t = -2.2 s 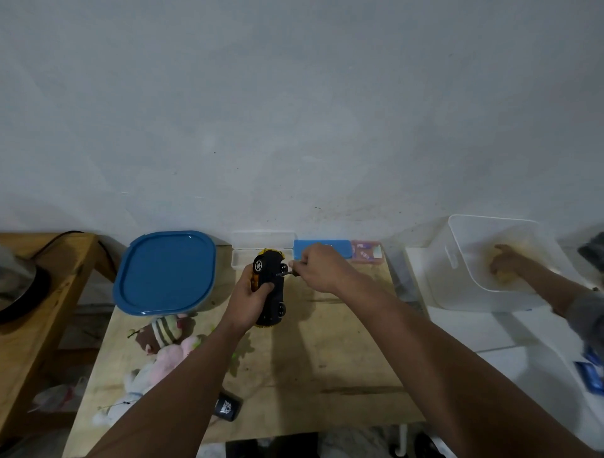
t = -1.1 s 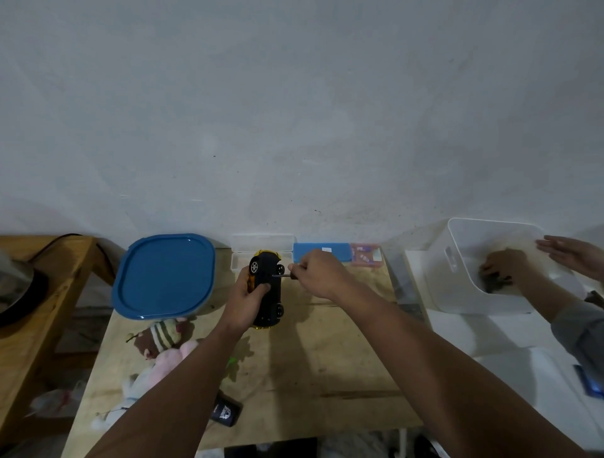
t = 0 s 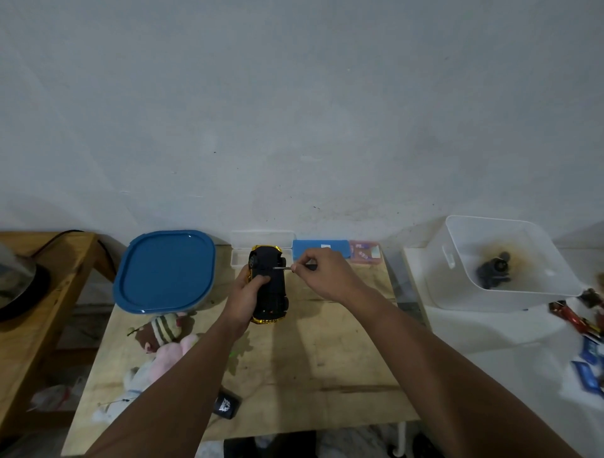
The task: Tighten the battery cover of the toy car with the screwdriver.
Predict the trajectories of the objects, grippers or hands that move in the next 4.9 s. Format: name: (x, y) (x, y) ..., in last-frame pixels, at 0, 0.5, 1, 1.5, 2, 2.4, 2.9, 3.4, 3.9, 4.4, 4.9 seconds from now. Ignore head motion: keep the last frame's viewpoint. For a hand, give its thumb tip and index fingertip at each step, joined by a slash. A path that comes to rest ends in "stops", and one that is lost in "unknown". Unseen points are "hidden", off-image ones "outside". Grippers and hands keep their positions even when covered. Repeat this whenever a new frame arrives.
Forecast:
right hand: (293, 264)/(297, 269) (295, 265)/(299, 269) (293, 272)/(295, 267) (290, 266)/(300, 280) (293, 269)/(300, 271) (291, 271)/(298, 275) (291, 268)/(298, 283) (288, 269)/(299, 281) (291, 273)/(299, 271) (291, 263)/(304, 277) (288, 262)/(303, 277)

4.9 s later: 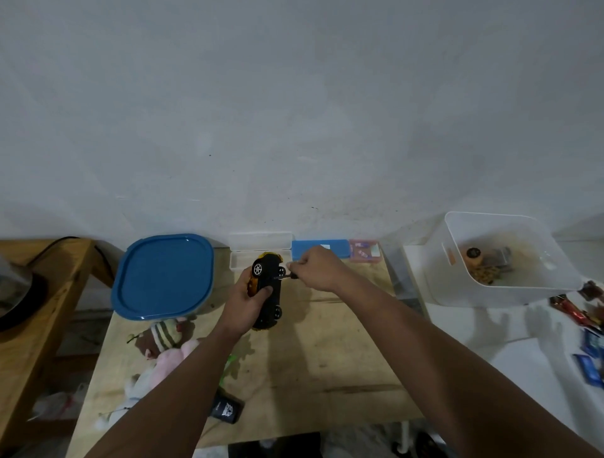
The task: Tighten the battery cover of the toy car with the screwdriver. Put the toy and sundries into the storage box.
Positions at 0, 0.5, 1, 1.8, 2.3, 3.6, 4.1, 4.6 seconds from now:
yellow toy car: (267, 290) (265, 296) (291, 307) (301, 308) (302, 304) (290, 312) stops
small black-handled screwdriver: (293, 277) (294, 284) (336, 287) (341, 288) (331, 288) (258, 257) hidden hidden
left hand: (268, 288)/(266, 268) (267, 296)/(265, 277) (296, 306)/(292, 283) (305, 322)/(292, 295) (318, 319)/(295, 292) (249, 266)/(230, 255) (247, 267)/(230, 260) (248, 268)/(245, 256)
right hand: (288, 265)/(303, 279) (292, 273)/(298, 289) (336, 280)/(339, 295) (339, 284)/(342, 297) (330, 283)/(333, 291) (265, 245)/(266, 231) (274, 268)/(272, 263) (271, 269)/(265, 254)

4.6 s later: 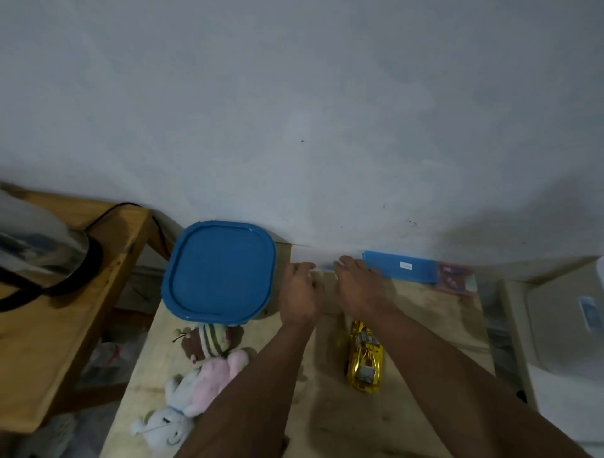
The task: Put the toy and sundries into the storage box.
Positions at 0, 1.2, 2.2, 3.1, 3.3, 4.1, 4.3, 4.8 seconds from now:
blue square lid: (220, 272) (223, 269) (319, 247) (326, 295) (331, 289) stops
white bunny plush: (170, 419) (170, 419) (170, 419) (170, 419) (170, 419) (176, 421) (180, 423) (175, 408)
pink plush toy: (215, 379) (215, 379) (215, 379) (215, 379) (215, 379) (201, 393) (207, 392) (216, 385)
left hand: (315, 281)/(313, 264) (166, 301)/(165, 286) (179, 304)/(173, 294) (170, 314)/(156, 301) (180, 376)/(164, 346) (150, 418)/(164, 390) outside/(181, 379) (166, 444)/(173, 377)
right hand: (341, 286)/(335, 265) (233, 323)/(225, 295) (345, 256)/(348, 243) (314, 309)/(323, 274) (247, 330)/(240, 311) (196, 416)/(201, 364) (214, 406)/(206, 374) (216, 386)/(210, 372)

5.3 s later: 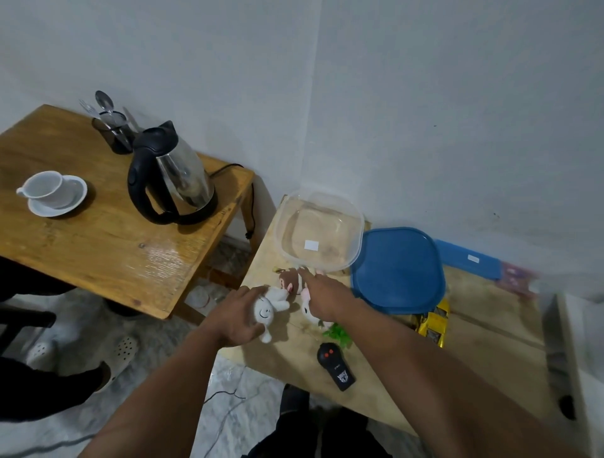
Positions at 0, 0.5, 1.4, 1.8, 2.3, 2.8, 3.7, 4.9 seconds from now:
white bunny plush: (267, 309) (264, 311) (266, 311) (257, 278) (302, 224) (296, 239) stops
pink plush toy: (311, 308) (300, 313) (325, 326) (340, 314) (337, 251) (323, 256) stops
brown striped plush toy: (294, 281) (293, 279) (300, 292) (308, 277) (330, 212) (328, 220) stops
small artificial potted plant: (338, 333) (338, 333) (338, 333) (338, 333) (338, 333) (338, 333) (388, 325) (337, 249)
left hand: (265, 324)/(262, 284) (261, 335)/(259, 288) (263, 333)/(261, 293) (257, 294)/(254, 260) (304, 243)/(297, 213) (288, 243)/(279, 220) (278, 252)/(272, 237) (281, 253)/(274, 234)
right hand: (312, 301)/(300, 267) (289, 319)/(293, 269) (312, 301)/(304, 281) (309, 296)/(308, 269) (321, 225)/(335, 209) (357, 248)/(357, 251) (372, 314)/(372, 299) (326, 236)/(322, 225)

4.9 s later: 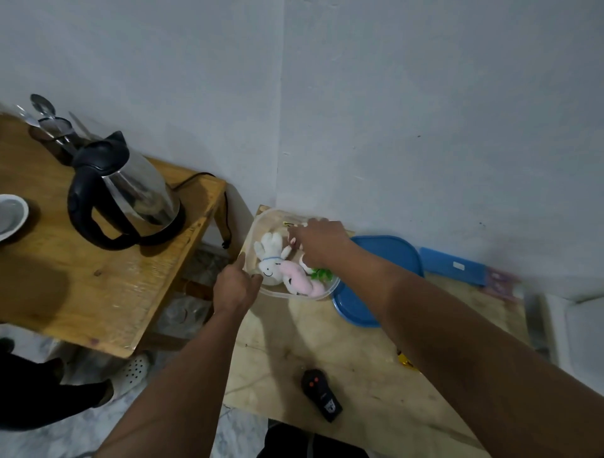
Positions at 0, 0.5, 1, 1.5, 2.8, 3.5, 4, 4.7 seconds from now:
black remote control: (321, 395) (321, 395) (321, 395) (317, 351) (307, 223) (313, 217) (314, 222) (316, 229)
left hand: (258, 274)/(249, 253) (258, 274)/(248, 253) (256, 276)/(252, 257) (258, 276)/(252, 259) (267, 223)/(264, 225) (277, 230)/(275, 228) (307, 246)/(298, 221) (302, 242)/(290, 213)
right hand: (306, 254)/(301, 241) (315, 270)/(316, 265) (312, 379)/(322, 352) (317, 372)/(314, 335) (324, 238)/(317, 211) (322, 233)/(313, 213) (325, 229)/(319, 218) (320, 241)/(315, 235)

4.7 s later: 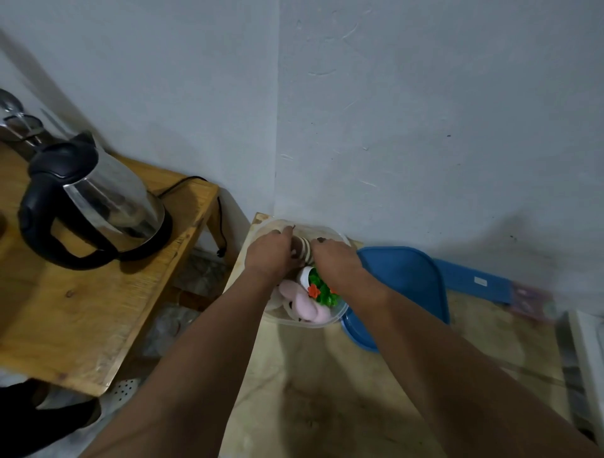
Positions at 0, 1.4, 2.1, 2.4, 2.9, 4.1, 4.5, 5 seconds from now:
blue square lid: (398, 288) (367, 244) (300, 263) (298, 269) (296, 269) (304, 270) stops
black remote control: (319, 242) (335, 262) hidden hidden hidden hidden hidden hidden
left hand: (303, 257)/(289, 223) (246, 282)/(247, 267) (252, 266)/(242, 264) (247, 265)/(242, 265) (256, 255)/(247, 233) (268, 246)/(254, 221) stops
right hand: (324, 256)/(318, 248) (362, 235)/(366, 230) (295, 319)/(289, 308) (292, 327)/(277, 313) (325, 278)/(338, 250) (351, 254)/(348, 275) (348, 236)/(350, 259) (346, 232)/(349, 254)

